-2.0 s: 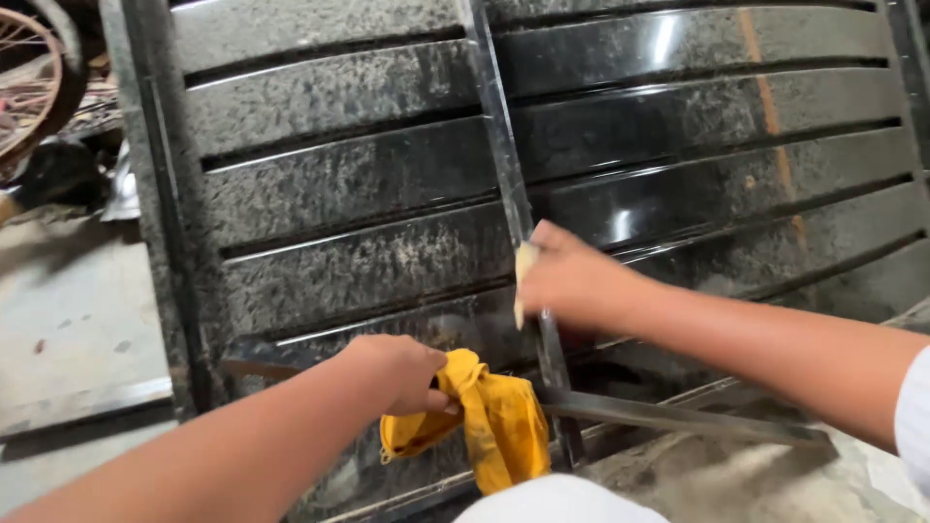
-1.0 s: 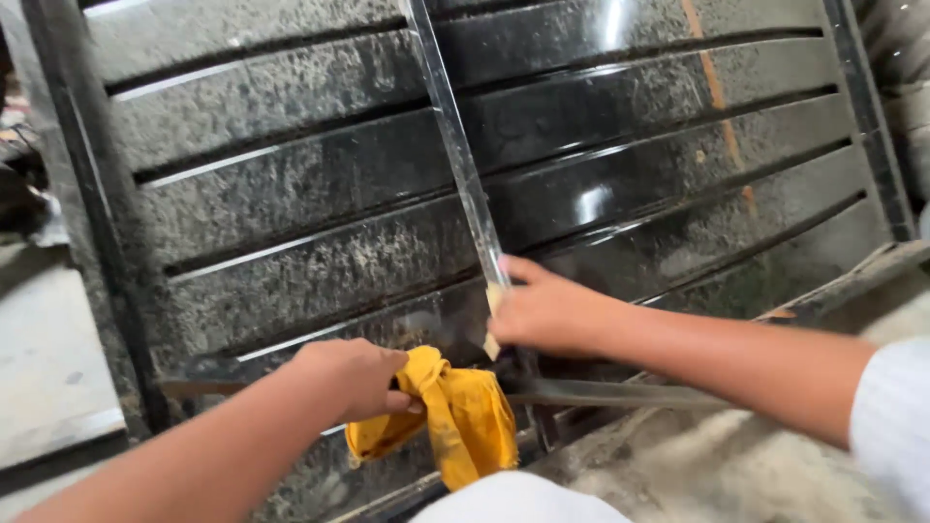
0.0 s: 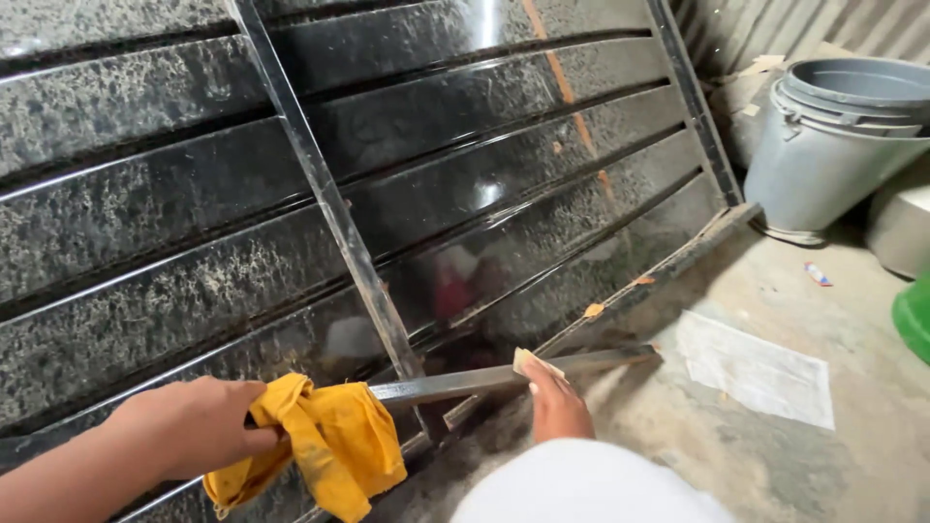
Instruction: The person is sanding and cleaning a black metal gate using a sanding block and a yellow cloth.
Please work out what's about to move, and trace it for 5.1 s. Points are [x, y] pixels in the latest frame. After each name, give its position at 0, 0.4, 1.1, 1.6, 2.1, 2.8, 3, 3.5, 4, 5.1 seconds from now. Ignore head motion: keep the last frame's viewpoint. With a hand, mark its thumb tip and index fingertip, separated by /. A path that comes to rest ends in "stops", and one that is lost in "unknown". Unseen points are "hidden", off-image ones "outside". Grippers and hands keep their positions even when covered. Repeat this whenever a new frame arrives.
yellow cloth: [312, 439] [321, 433] [296, 405] [296, 405] [336, 386] [334, 378] [334, 361] [327, 373] [329, 386] [323, 385]
beige sanding block: [529, 363] [526, 362] [723, 328] [576, 360] [505, 350] [500, 347] [503, 336] [490, 350] [495, 349] [454, 355]
long square metal bar: [387, 394] [395, 390] [387, 378] [382, 375] [409, 354] [411, 348] [411, 334] [407, 348] [406, 357] [403, 359]
left hand: [276, 443]/[256, 401] [289, 437]/[263, 402] [282, 411]/[252, 385] [283, 405]/[237, 382] [312, 389]/[289, 360] [314, 377]/[278, 367] [322, 361]/[277, 350] [315, 364]/[267, 348] [305, 388]/[271, 359] [308, 389]/[259, 367]
right hand: [534, 386]/[528, 363] [542, 385]/[525, 357] [747, 339]/[698, 322] [608, 380]/[576, 363] [502, 380]/[509, 349] [506, 369]/[496, 346] [508, 355]/[501, 329] [495, 365]/[494, 332] [492, 381]/[483, 347] [467, 384]/[458, 349]

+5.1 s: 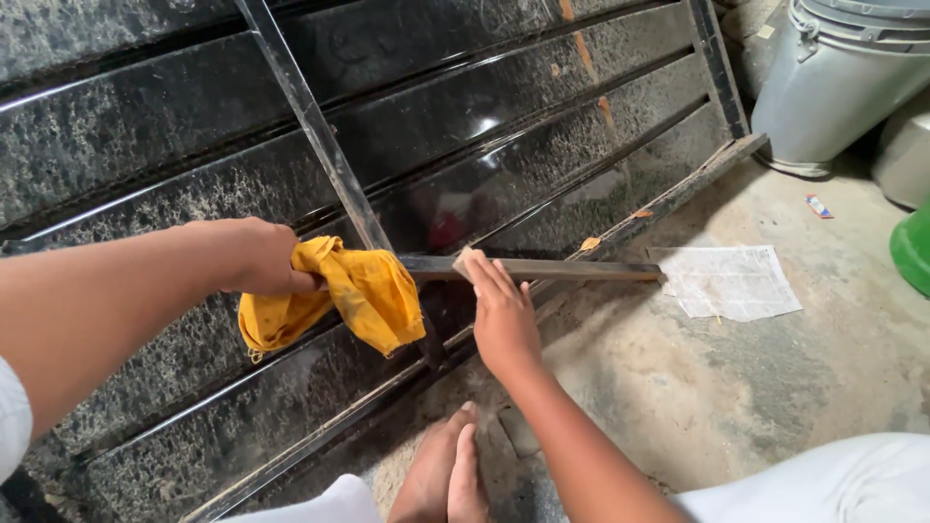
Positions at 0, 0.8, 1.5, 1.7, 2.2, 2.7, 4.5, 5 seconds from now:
yellow cloth: [337, 291] [338, 288] [333, 286] [330, 274] [345, 275] [339, 277] [369, 271] [384, 268]
beige sanding block: [464, 263] [459, 265] [485, 278] hidden hidden hidden hidden hidden
long square metal bar: [414, 267] [413, 266] [410, 265] [411, 253] [420, 254] [417, 256] [441, 251] [447, 247]
left hand: [324, 291]/[275, 274] [326, 289]/[270, 272] [324, 286]/[258, 276] [324, 274]/[276, 258] [335, 276]/[267, 272] [331, 274]/[269, 271] [357, 274]/[294, 263] [369, 270]/[312, 266]
right hand: [476, 291]/[467, 258] [469, 295]/[459, 258] [499, 291]/[503, 281] [612, 391]/[629, 393] [705, 207]/[713, 213] [723, 218]/[737, 222] unknown

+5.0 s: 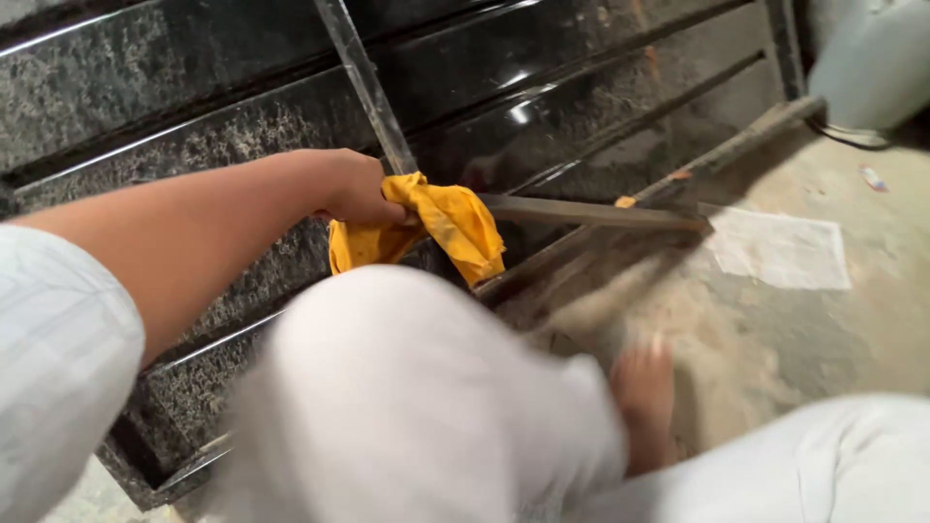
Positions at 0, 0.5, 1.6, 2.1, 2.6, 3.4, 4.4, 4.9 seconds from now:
yellow cloth: [426, 222] [428, 250] [440, 266] [441, 262] [445, 262] [442, 269] [435, 280] [438, 284]
beige sanding block: hidden hidden [507, 222] [530, 218] [501, 225] [554, 217] [534, 234] [613, 242]
long square metal bar: [490, 206] [495, 226] [489, 242] [482, 233] [475, 235] [484, 240] [483, 246] [484, 251]
left hand: [411, 223]/[355, 216] [411, 253]/[374, 229] [419, 275]/[383, 260] [419, 274]/[385, 262] [416, 275]/[386, 263] [416, 281]/[385, 270] [413, 291]/[383, 278] [410, 295]/[383, 281]

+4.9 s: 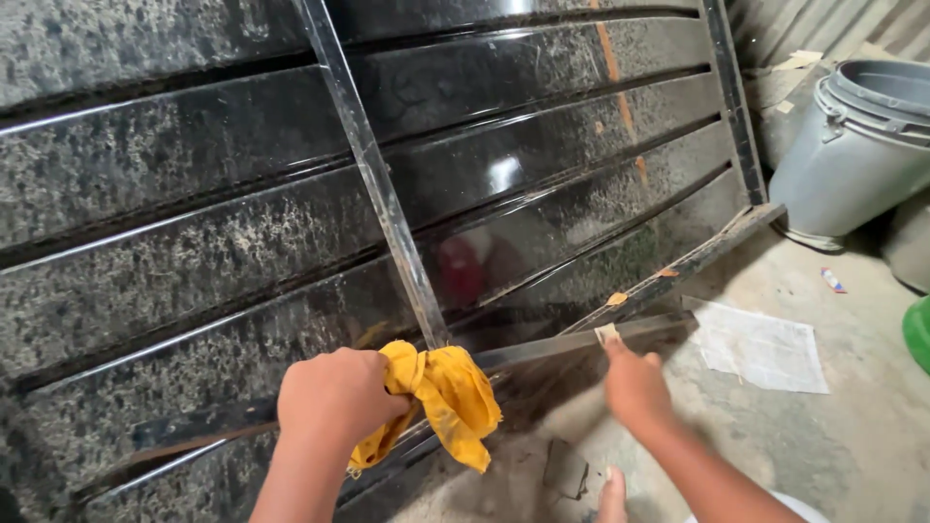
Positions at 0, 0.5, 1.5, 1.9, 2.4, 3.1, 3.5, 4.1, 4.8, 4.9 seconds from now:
beige sanding block: [607, 336] [637, 347] [539, 360] [569, 343] [559, 334] [593, 331] [552, 335] [539, 339] [538, 347] [548, 339]
left hand: [402, 413]/[371, 394] [406, 414]/[372, 392] [414, 416]/[374, 401] [411, 413]/[373, 397] [412, 412]/[377, 396] [421, 408]/[393, 379] [425, 409]/[398, 374] [426, 407]/[397, 374] [422, 409]/[397, 371] [421, 410]/[397, 366]
right hand: [611, 367]/[603, 347] [638, 360]/[640, 341] [563, 369]/[561, 347] [565, 368]/[569, 347] [560, 371]/[551, 338] [579, 362]/[583, 349] [564, 354]/[552, 329] [562, 361]/[553, 335] [560, 364]/[552, 332] [559, 367]/[547, 335]

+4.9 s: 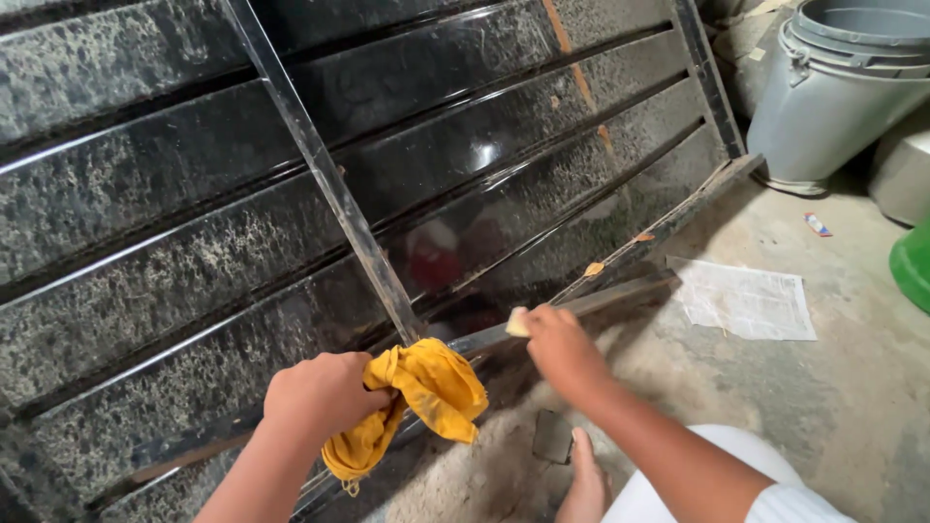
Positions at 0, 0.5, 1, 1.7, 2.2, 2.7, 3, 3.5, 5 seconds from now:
yellow cloth: [414, 395] [416, 395] [416, 391] [427, 390] [421, 388] [436, 384] [433, 383] [434, 398] [431, 395]
beige sanding block: [519, 321] [521, 323] [575, 303] [568, 305] [571, 303] [610, 310] [600, 296] [614, 307] [527, 332]
left hand: [389, 404]/[367, 365] [391, 402]/[365, 377] [393, 404]/[366, 380] [397, 400]/[371, 379] [396, 400]/[371, 374] [395, 406]/[371, 387] [395, 405]/[372, 383] stops
right hand: [532, 348]/[518, 317] [547, 341]/[537, 306] [575, 330]/[566, 304] [583, 324]/[574, 299] [582, 329]/[564, 299] [630, 329]/[611, 306] [625, 312]/[607, 294] [618, 313]/[603, 300] [537, 352]/[519, 326]

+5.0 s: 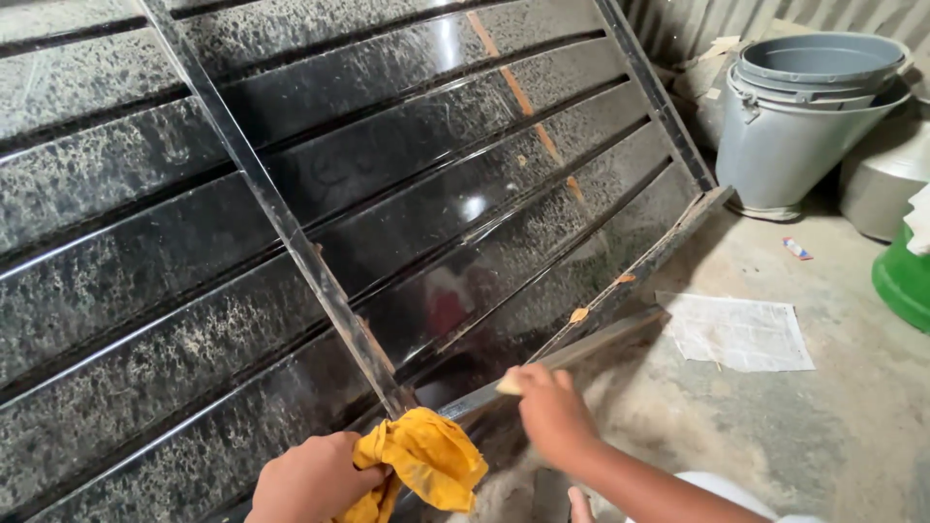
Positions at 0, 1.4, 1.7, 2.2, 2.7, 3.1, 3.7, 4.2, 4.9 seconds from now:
beige sanding block: [510, 384] [481, 400] [504, 386] [511, 378] [487, 405] [506, 383] [482, 403] [553, 353] [603, 341]
right hand: [522, 404]/[502, 377] [521, 421]/[496, 371] [530, 422]/[516, 364] [532, 411]/[516, 360] [525, 423]/[506, 368] [530, 408]/[511, 360] [516, 421]/[501, 370] [568, 379]/[558, 337] [604, 337]/[600, 338]

